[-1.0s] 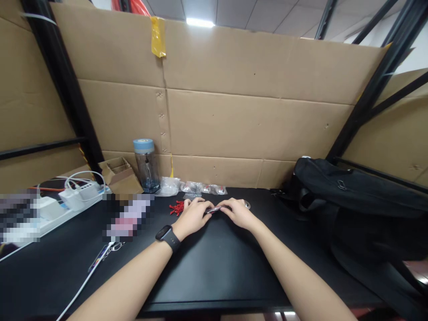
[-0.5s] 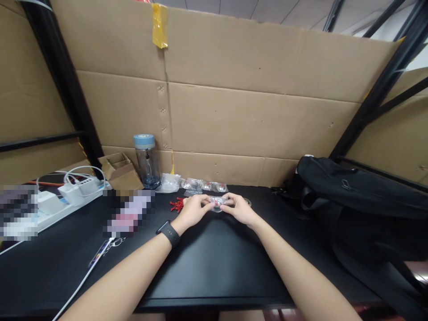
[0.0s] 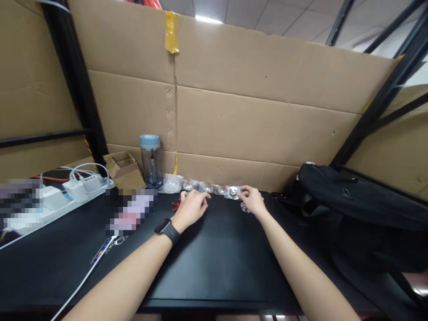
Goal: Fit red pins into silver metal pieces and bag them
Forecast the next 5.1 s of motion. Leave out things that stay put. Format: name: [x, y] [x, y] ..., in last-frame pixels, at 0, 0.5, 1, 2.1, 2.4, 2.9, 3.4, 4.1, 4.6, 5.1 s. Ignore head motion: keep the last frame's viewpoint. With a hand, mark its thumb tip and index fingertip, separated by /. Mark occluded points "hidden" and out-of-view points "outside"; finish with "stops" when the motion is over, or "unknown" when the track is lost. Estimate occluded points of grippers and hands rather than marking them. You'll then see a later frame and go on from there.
small clear zip bag: [196, 194] [195, 195] [222, 204] [224, 200] stops
silver metal disc: [245, 208] [245, 208] [245, 204] [246, 197] [243, 193] [219, 199] [218, 201] [220, 203] [222, 216] [220, 224]
red plastic pin: hidden hidden hidden hidden [197, 195] [214, 199] [215, 201] [220, 204] [221, 211] [222, 218]
left hand: [205, 205]/[210, 199] [194, 200]/[195, 200] [220, 216]/[226, 206] [185, 195]/[185, 197] [197, 194]/[196, 194] [212, 198]/[213, 199] [214, 201]/[215, 202] [216, 203]/[217, 205] [221, 215]/[222, 212] [222, 224]/[221, 222]
right hand: [238, 194]/[238, 190] [239, 189]/[241, 187] [243, 211]/[239, 201] [245, 203]/[243, 194] [241, 199]/[240, 188] [218, 210]/[219, 194] [216, 211]/[219, 199] [221, 204]/[219, 208] [223, 211]/[223, 214] [223, 217]/[222, 220]

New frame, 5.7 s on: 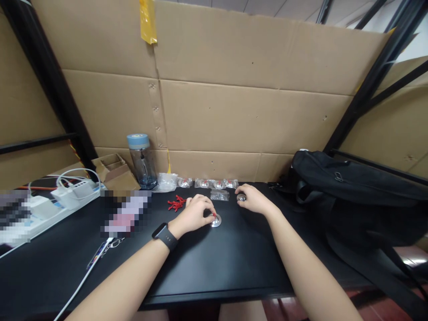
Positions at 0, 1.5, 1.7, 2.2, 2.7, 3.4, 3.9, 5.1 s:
silver metal disc: [241, 198] [240, 193] [230, 186] [210, 195] [212, 195] [215, 195] [215, 200] [202, 205]
red plastic pin: hidden hidden [205, 196] [207, 195] [210, 195] [213, 196] [215, 201] hidden
left hand: [216, 218]/[216, 217] [190, 192]/[190, 193] [205, 197]/[205, 198] [211, 196]/[214, 195] [209, 196]/[211, 196] [213, 198]/[213, 198] [216, 204]/[217, 196] [199, 201]/[200, 206]
right hand: [240, 202]/[235, 196] [241, 197]/[239, 191] [232, 194]/[229, 185] [214, 204]/[212, 191] [211, 205]/[212, 192] [216, 198]/[216, 202] [218, 204]/[220, 207] [216, 218]/[211, 218]

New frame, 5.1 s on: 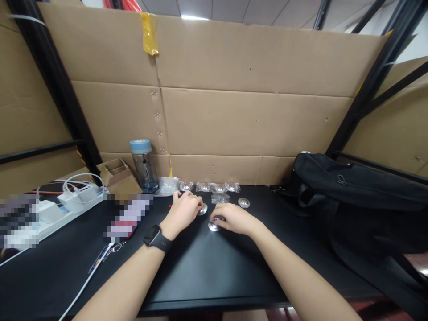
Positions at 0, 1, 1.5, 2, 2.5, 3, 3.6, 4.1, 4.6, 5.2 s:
small clear zip bag: [221, 199] hidden hidden hidden hidden [221, 202] [219, 204] [217, 202] [216, 204] [217, 209]
silver metal disc: [215, 226] [217, 196] [214, 199] [214, 204] [215, 199] [235, 195] [236, 211] [231, 209] [222, 210] hidden
silver metal disc: [202, 209] [209, 195] [212, 199] [212, 204] [212, 199] [234, 197] [235, 214] [230, 210] [221, 212] hidden
red plastic pin: [215, 220] [221, 195] hidden hidden hidden [236, 194] [236, 208] [230, 204] hidden hidden
red plastic pin: hidden [205, 195] [209, 199] [209, 203] [209, 199] hidden hidden hidden hidden hidden
left hand: [199, 205]/[200, 210] [207, 197]/[206, 198] [211, 201]/[211, 201] [210, 202]/[211, 201] [209, 202]/[211, 197] [218, 218]/[223, 198] [221, 223]/[226, 214] [220, 224]/[228, 218] [219, 227]/[227, 219] [207, 217]/[213, 216]
right hand: [217, 222]/[211, 223] [222, 195]/[219, 196] [216, 200]/[215, 200] [215, 202]/[212, 193] [215, 206]/[215, 190] [232, 200]/[229, 189] [235, 218]/[237, 215] [230, 213]/[231, 209] [226, 209]/[228, 206] [218, 209]/[221, 202]

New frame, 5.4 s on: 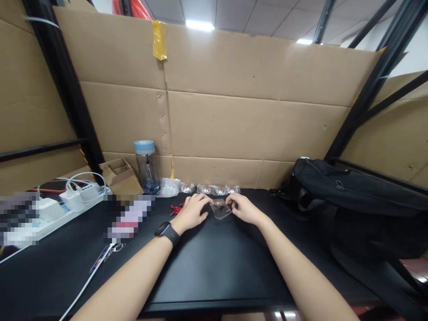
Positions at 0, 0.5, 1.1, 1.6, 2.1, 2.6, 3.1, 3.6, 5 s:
small clear zip bag: [221, 209] [219, 202] [217, 208] [217, 206] [219, 201] [222, 188] [235, 190] stops
silver metal disc: [247, 206] [247, 206] [247, 206] [247, 206] [245, 205] [243, 205] [242, 204] [238, 207] [215, 200]
left hand: [207, 213]/[214, 206] [210, 206]/[210, 208] [212, 210]/[214, 210] [212, 209]/[211, 208] [207, 207]/[208, 204] [203, 207]/[205, 209] [171, 200]/[179, 199] [155, 202]/[164, 194] [207, 203]/[207, 201]
right hand: [231, 209]/[226, 206] [224, 206]/[226, 206] [225, 213]/[216, 207] [221, 203]/[221, 210] [222, 205]/[225, 202] [217, 189]/[219, 187] [242, 210]/[239, 199] [239, 213]/[235, 207] [215, 210]/[215, 194]

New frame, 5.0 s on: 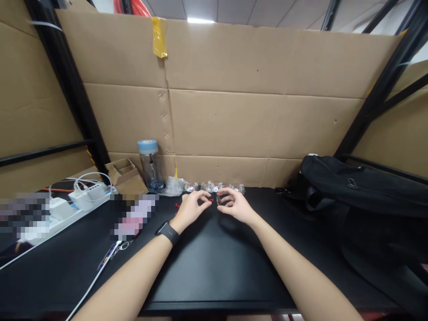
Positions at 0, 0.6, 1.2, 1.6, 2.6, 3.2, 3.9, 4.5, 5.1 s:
silver metal disc: [218, 200] [214, 201] [211, 202] [211, 202] [216, 212] [214, 218] stops
silver metal disc: hidden hidden [245, 208] [245, 208] [245, 208] [243, 208] [241, 203] [217, 198] [215, 201]
red plastic pin: [211, 201] [211, 202] [208, 202] [209, 201] [215, 211] [215, 213] stops
red plastic pin: hidden hidden hidden hidden hidden hidden [194, 205] [213, 199] hidden
left hand: [211, 202]/[211, 200] [212, 201]/[213, 203] [209, 202]/[209, 203] [210, 202]/[211, 204] [216, 214]/[216, 212] [214, 208]/[215, 210] [195, 204]/[191, 206] [213, 201]/[214, 198] [212, 200]/[213, 201]
right hand: [219, 209]/[218, 193] [214, 210]/[216, 195] [211, 212]/[212, 197] [210, 211]/[211, 199] [218, 206]/[217, 208] [243, 212]/[238, 201] [243, 208]/[238, 203] [219, 206]/[217, 192] [216, 208]/[215, 194]

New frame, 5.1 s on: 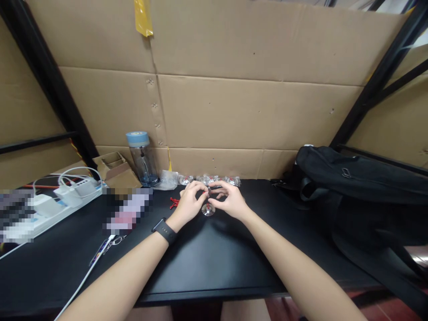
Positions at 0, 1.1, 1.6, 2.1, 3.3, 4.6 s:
silver metal disc: [209, 193] [210, 192] [222, 196] [225, 203] [226, 207] [227, 208]
red plastic pin: hidden [210, 193] [224, 193] hidden hidden hidden
small clear zip bag: hidden hidden hidden [166, 179] [163, 183] [216, 195]
left hand: [207, 193]/[208, 193] [206, 189]/[206, 189] [191, 190]/[194, 190] [164, 184]/[170, 181] [163, 188]/[165, 188] [210, 210]/[217, 211]
right hand: [210, 201]/[209, 187] [213, 194]/[213, 198] [226, 195]/[229, 199] [226, 197]/[230, 200] [228, 203]/[231, 205] [231, 205]/[228, 207]

